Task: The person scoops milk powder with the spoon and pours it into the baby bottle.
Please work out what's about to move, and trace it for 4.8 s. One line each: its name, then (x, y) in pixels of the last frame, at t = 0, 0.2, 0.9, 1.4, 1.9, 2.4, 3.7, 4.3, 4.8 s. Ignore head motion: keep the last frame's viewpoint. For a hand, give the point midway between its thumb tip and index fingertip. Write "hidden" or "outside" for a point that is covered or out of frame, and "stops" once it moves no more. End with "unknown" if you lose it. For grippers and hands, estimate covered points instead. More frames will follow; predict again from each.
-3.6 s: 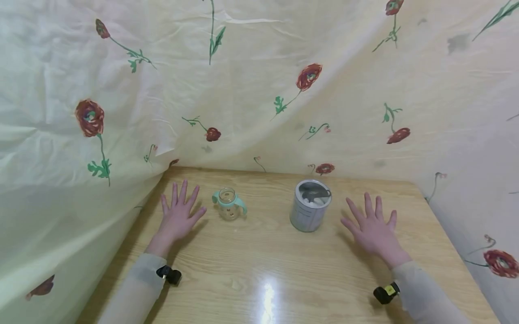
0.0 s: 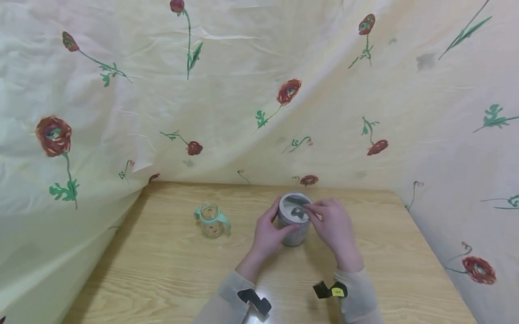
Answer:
metal measuring spoon: (303, 211) (303, 212) (301, 214) (301, 214) (310, 211) stops
right hand: (314, 209) (314, 210) (312, 211) (317, 207) (333, 205) stops

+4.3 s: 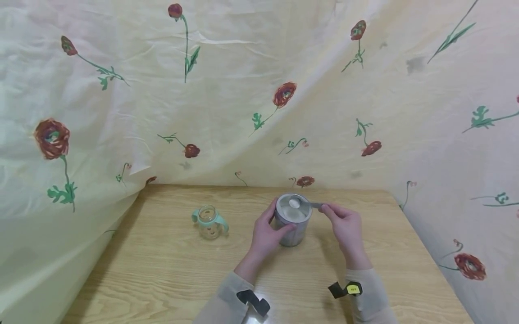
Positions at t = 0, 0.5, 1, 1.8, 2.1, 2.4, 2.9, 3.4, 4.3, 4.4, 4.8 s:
metal measuring spoon: (307, 204) (306, 207) (306, 207) (306, 209) (306, 208) (304, 207) (300, 203) (293, 204) (269, 210) (264, 210) (247, 212)
left hand: (295, 211) (295, 211) (295, 211) (295, 213) (293, 212) (283, 212) (239, 202) (205, 205) (209, 216) (209, 215) (216, 216)
right hand: (331, 204) (328, 207) (327, 208) (328, 208) (328, 209) (327, 209) (324, 206) (316, 209) (294, 214) (289, 214) (270, 214)

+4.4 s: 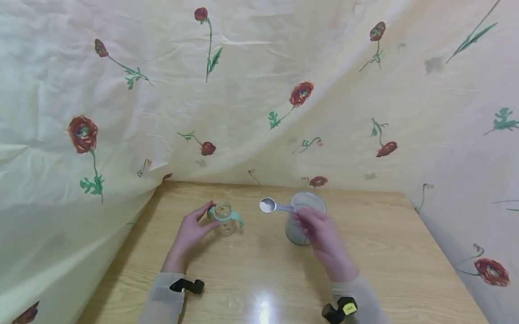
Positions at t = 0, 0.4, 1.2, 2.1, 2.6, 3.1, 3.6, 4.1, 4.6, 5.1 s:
metal measuring spoon: (281, 208) (263, 210) (242, 204) (241, 208) stops
left hand: (225, 211) (232, 212) stops
right hand: (305, 212) (285, 211) (262, 204) (259, 207) (257, 208) (253, 212) stops

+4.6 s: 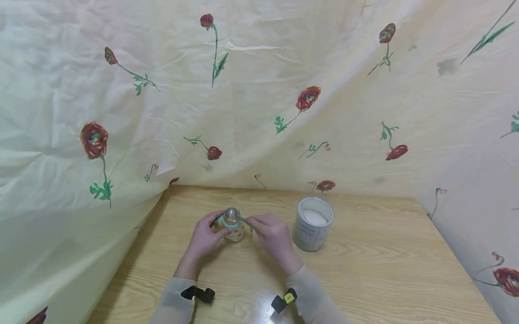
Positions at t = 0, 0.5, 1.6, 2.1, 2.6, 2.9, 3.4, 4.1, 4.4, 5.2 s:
metal measuring spoon: (244, 220) (244, 218) (245, 218) (245, 218) (245, 216) (246, 213) (244, 211) (269, 201) (294, 195) (327, 207)
left hand: (238, 220) (238, 220) (238, 221) (239, 220) (239, 221) (239, 220) (239, 219) (239, 208) (252, 207) (304, 213)
right hand: (257, 222) (258, 220) (257, 220) (257, 220) (260, 217) (262, 214) (264, 212) (294, 203) (319, 198) (346, 205)

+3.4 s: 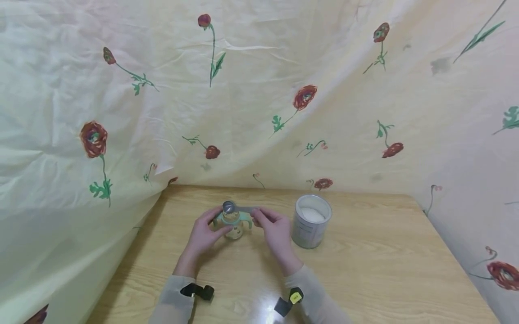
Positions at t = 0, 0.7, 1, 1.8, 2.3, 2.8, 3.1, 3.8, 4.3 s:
metal measuring spoon: (242, 209) (268, 199) (292, 193) (324, 204) (317, 208) (314, 211) (313, 214) (315, 214) (325, 210)
left hand: (237, 217) (237, 206) (250, 204) (302, 211) (311, 212) stops
right hand: (263, 209) (292, 201) (316, 195) (343, 202) (328, 209) (323, 212) (321, 214) (329, 209) (345, 207)

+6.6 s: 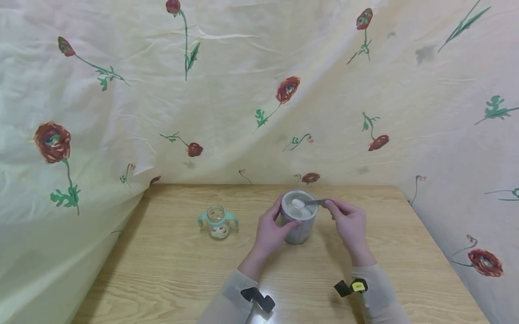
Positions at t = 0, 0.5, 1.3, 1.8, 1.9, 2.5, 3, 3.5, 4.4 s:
metal measuring spoon: (311, 202) (311, 203) (312, 202) (312, 201) (312, 201) (313, 200) (312, 196) (301, 193) (251, 199)
left hand: (301, 207) (300, 208) (300, 207) (300, 208) (300, 207) (296, 208) (275, 204) (239, 201) (217, 211)
right hand: (335, 201) (334, 201) (333, 200) (333, 200) (334, 200) (336, 201) (335, 199) (326, 196) (276, 202)

